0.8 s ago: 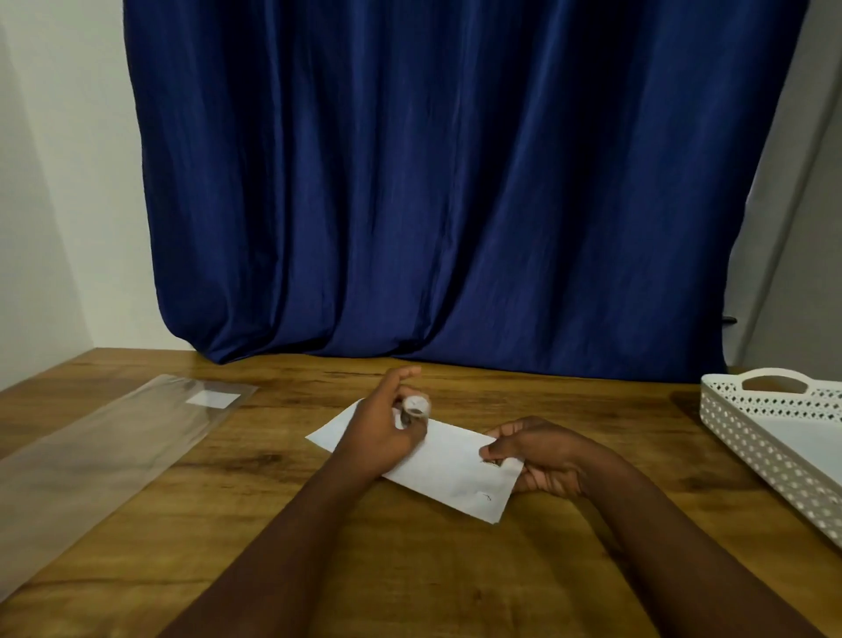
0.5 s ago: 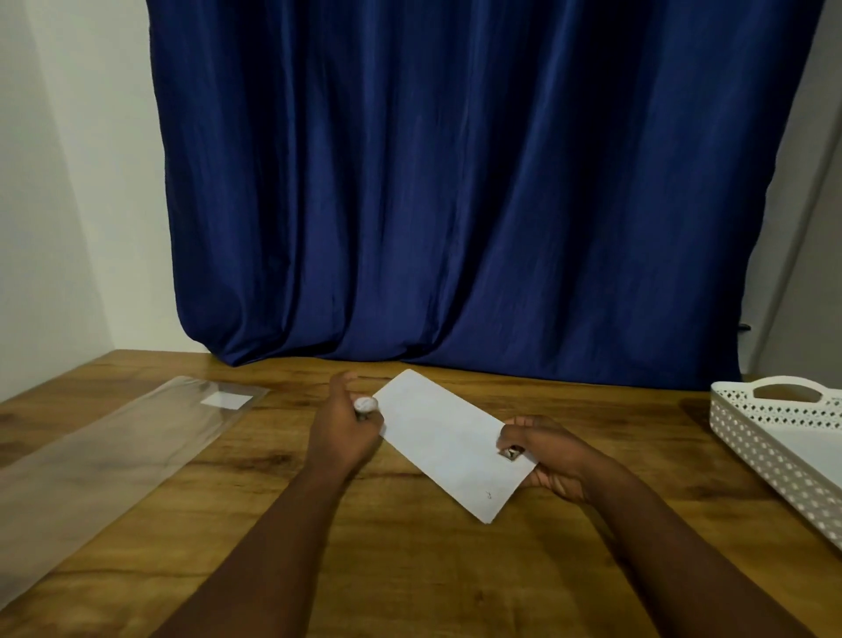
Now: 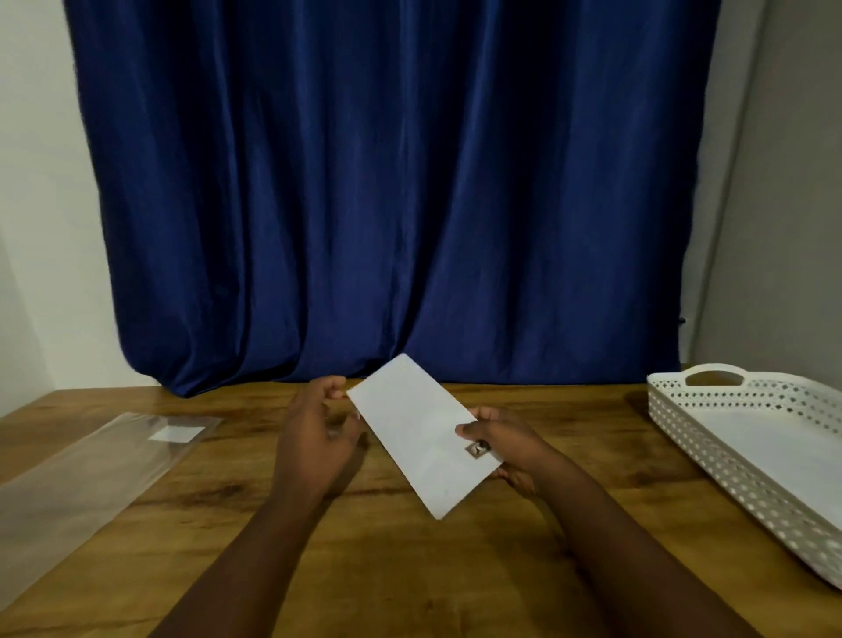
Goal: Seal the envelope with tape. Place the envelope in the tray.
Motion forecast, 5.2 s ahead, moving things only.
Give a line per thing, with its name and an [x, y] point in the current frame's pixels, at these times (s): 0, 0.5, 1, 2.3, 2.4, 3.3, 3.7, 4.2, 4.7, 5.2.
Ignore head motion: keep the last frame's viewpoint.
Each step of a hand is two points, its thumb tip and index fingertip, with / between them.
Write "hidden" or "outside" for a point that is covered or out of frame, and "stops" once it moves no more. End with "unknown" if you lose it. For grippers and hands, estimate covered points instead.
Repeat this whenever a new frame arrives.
white envelope with stamp: [425, 431] [419, 390] [570, 351] [825, 489] [825, 489] hidden hidden hidden hidden hidden
small roll of tape: [321, 437] [325, 446] [325, 446] [325, 446] [325, 446] [318, 439] [216, 425] [78, 460] [126, 438] [128, 448]
left hand: [357, 414]/[344, 381] [428, 426]/[409, 402] [486, 483]/[489, 458] [481, 496]/[474, 445] [464, 480]/[461, 435] [337, 438]/[328, 420] [241, 428]/[226, 404] [108, 455]/[94, 428] [152, 439]/[136, 409] [88, 489]/[74, 453]
right hand: [457, 431]/[451, 424] [447, 411]/[444, 396] [617, 371]/[612, 359] [652, 377]/[666, 347] [556, 394]/[569, 366] [392, 460]/[405, 434] stops

